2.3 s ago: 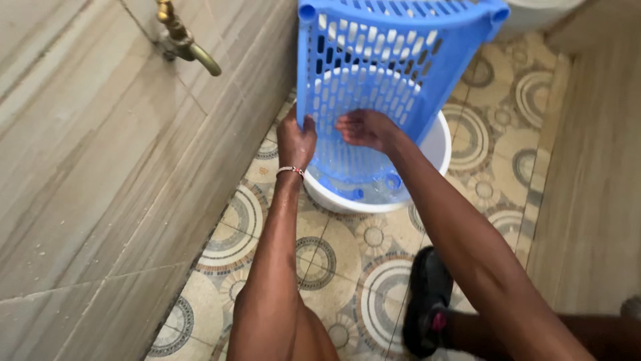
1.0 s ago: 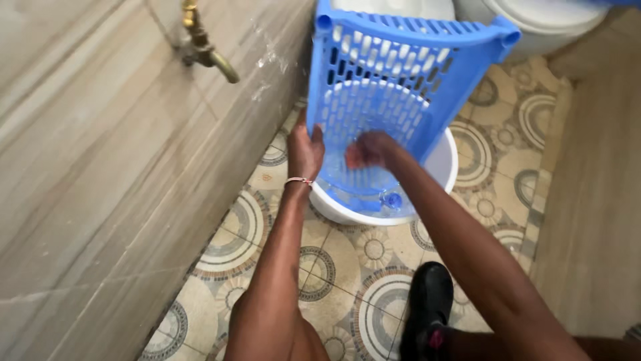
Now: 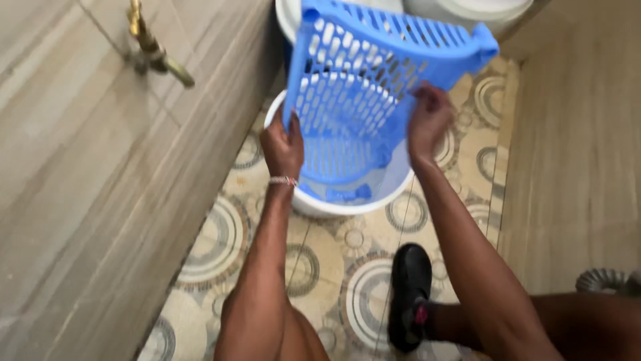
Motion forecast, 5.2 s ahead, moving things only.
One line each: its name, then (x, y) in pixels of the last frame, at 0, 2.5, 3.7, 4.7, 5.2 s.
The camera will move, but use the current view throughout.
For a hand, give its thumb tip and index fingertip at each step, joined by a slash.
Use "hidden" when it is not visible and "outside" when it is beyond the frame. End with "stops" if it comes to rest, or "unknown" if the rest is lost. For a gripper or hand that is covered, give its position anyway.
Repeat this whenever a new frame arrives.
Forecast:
blue slotted plastic rack tray: (366, 88) outside hidden hidden hidden
blue plastic rack leg: hidden (365, 124) (345, 150) (332, 149) (349, 128)
blue plastic rack leg: hidden (362, 182) (331, 170) (314, 149) (316, 132)
left hand: (293, 111)/(290, 97) (306, 115)/(299, 100) (333, 174)/(314, 163) (318, 154)/(298, 142) (314, 126)/(315, 133)
right hand: (422, 92)/(420, 90) outside (340, 160)/(335, 143) (331, 132)/(331, 138) (342, 131)/(358, 119)

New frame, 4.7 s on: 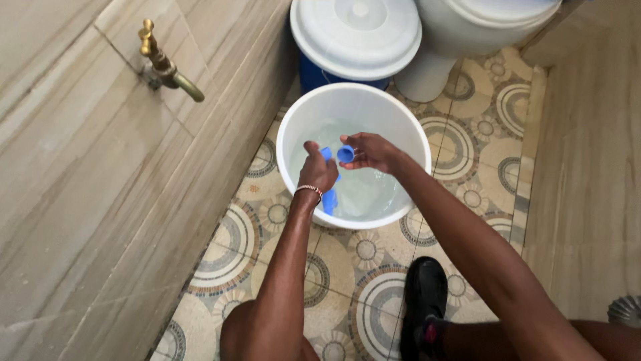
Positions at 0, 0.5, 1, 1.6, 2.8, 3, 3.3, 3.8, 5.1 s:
blue plastic rack leg: (346, 154) (363, 135) (350, 136) (343, 137) (348, 126) (334, 117) (318, 102) (348, 122) (350, 134)
blue plastic rack leg: (327, 155) (329, 138) (326, 125) (329, 115) (332, 134) (333, 137) (311, 121) (323, 122) (342, 150)
left hand: (332, 158)/(312, 146) (327, 130)/(328, 136) (333, 123)/(319, 122) (341, 121)/(328, 101) (352, 135)/(330, 132) (352, 133)/(333, 125) (326, 110)/(323, 120) (334, 128)/(324, 131) (340, 164)/(329, 171)
right hand: (345, 137)/(345, 142) (355, 138)/(373, 125) (355, 141)/(360, 139) (345, 144)/(351, 130) (345, 131)/(339, 121) (361, 134)/(321, 90) (331, 142)/(325, 124) (347, 127)/(359, 105) (338, 141)/(354, 137)

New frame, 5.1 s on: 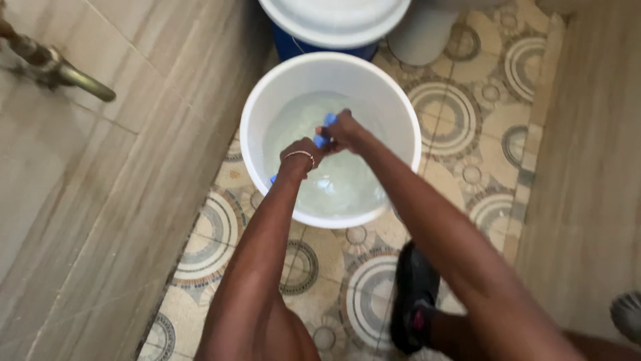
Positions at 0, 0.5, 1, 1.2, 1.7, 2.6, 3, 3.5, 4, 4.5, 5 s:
blue plastic rack leg: (330, 120) (328, 107) (340, 53) (313, 55) (340, 123) (327, 130) (344, 117) outside hidden hidden hidden
blue plastic rack leg: (320, 140) (322, 135) (329, 93) (315, 92) (340, 152) (329, 158) (378, 114) (434, 40) outside outside outside
blue plastic rack leg: hidden hidden hidden hidden hidden hidden (285, 129) (271, 143) (283, 119) (286, 109) (251, 130)
blue plastic rack leg: (273, 179) (273, 179) (273, 179) (273, 179) (273, 179) (294, 162) (305, 152) (299, 172) hidden hidden hidden
left hand: (322, 154)/(312, 162) (330, 142)/(321, 150) (346, 89)/(350, 101) (337, 90)/(339, 93) (311, 172)/(305, 151) (309, 138)/(299, 135) (302, 104)/(315, 117) (310, 114)/(305, 115) (336, 114)/(316, 95) (336, 111)/(319, 97) (333, 110)/(318, 101)
right hand: (319, 128)/(337, 121) (320, 120)/(337, 100) (317, 68)/(353, 29) (300, 64)/(326, 22) (329, 135)/(346, 98) (323, 135)/(324, 128) (329, 112)/(331, 126) outside outside outside outside

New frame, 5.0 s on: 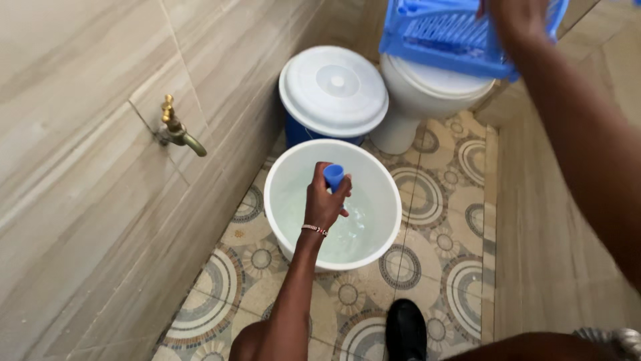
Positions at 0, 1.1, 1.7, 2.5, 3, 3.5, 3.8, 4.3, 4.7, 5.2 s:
blue slotted plastic rack tray: (466, 22) (343, 126) (357, 142) (381, 149) (378, 151) (380, 151) (377, 153) (367, 160) (389, 193) (406, 234)
blue plastic rack leg: (493, 35) (381, 256) (381, 248) (393, 242) (391, 242) (388, 241) (388, 241) (409, 231) hidden hidden
blue plastic rack leg: (334, 176) (293, 184) (300, 186) (304, 183) (294, 186) (296, 180) (299, 181) (279, 181) (289, 180) (311, 188)
blue plastic rack leg: hidden (302, 228) (305, 234) (299, 234) (296, 234) (317, 229) (316, 241) (295, 232) (302, 234) (312, 241)
left hand: (351, 178)/(339, 171) (304, 185)/(298, 162) (312, 182)/(305, 163) (322, 187)/(307, 162) (295, 181)/(288, 166) (277, 175)/(299, 169) (292, 175)/(313, 179) (273, 174)/(284, 173) (280, 177)/(290, 176) (303, 177)/(311, 185)
right hand: outside (335, 187)/(349, 168) (335, 180)/(345, 171) (345, 179)/(356, 167) (345, 179)/(356, 168) (344, 176)/(355, 163) (343, 175)/(351, 161) (344, 199)/(349, 174) (333, 204)/(357, 187) (346, 194)/(361, 202)

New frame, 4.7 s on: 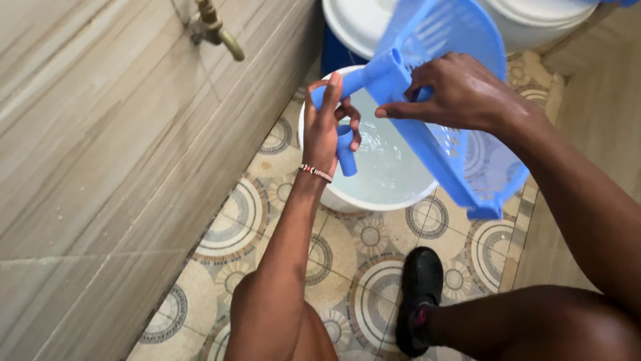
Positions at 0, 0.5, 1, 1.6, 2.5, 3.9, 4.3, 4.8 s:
blue slotted plastic rack tray: (451, 115) (459, 165) (465, 130) (481, 88) (464, 134) (454, 109) (449, 107) (455, 109)
blue plastic rack leg: (338, 88) (361, 101) (383, 101) (387, 123) (375, 196) (424, 223) stops
blue plastic rack leg: (346, 151) (356, 160) (377, 155) (350, 153) (383, 166) (366, 127) (356, 123) (366, 117)
left hand: (331, 80)/(337, 85) (355, 86)/(359, 99) (387, 88)/(386, 95) (370, 90)/(380, 99) (425, 124)/(422, 112) (332, 116)/(353, 110) (327, 119)/(337, 110) (328, 116)/(345, 108)
right hand: (386, 120)/(413, 106) (401, 110)/(415, 124) (430, 125)/(433, 130) (429, 149)/(433, 139) (498, 187)/(429, 177) (426, 154)/(417, 139) (428, 152)/(422, 141) (432, 148)/(426, 139)

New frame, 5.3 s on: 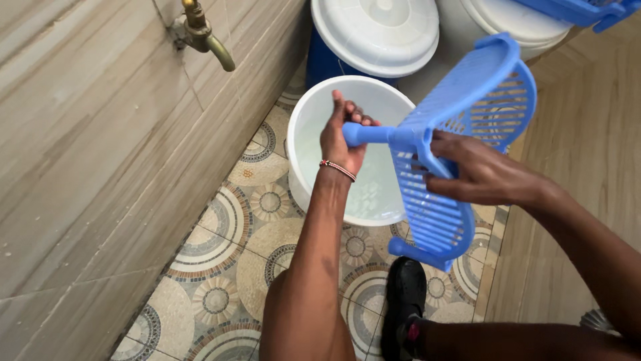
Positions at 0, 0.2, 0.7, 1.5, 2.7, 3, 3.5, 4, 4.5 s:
blue slotted plastic rack tray: (459, 135) (458, 137) (470, 137) (471, 155) (554, 66) (543, 69) (520, 68) (458, 62) (449, 62)
blue plastic rack leg: hidden hidden hidden hidden (547, 164) (515, 165) (482, 193) (334, 72) (338, 80)
blue plastic rack leg: (366, 134) (371, 138) (370, 141) (388, 144) (387, 129) (387, 137) (393, 149) (423, 178) (423, 188)
left hand: (332, 92)/(348, 112) (337, 94)/(352, 115) (329, 85)/(346, 112) (360, 92)/(374, 115) (499, 176)/(498, 141) (518, 178)/(505, 158) (476, 195)/(490, 168) (335, 81)/(320, 63) (333, 89)/(316, 66)
right hand: (425, 185)/(432, 176) (426, 190)/(432, 177) (408, 188)/(421, 178) (418, 181)/(417, 162) (557, 68)/(550, 69) (532, 73)/(529, 63) (511, 82)/(532, 40) (438, 118)/(435, 87) (393, 73)/(401, 46)

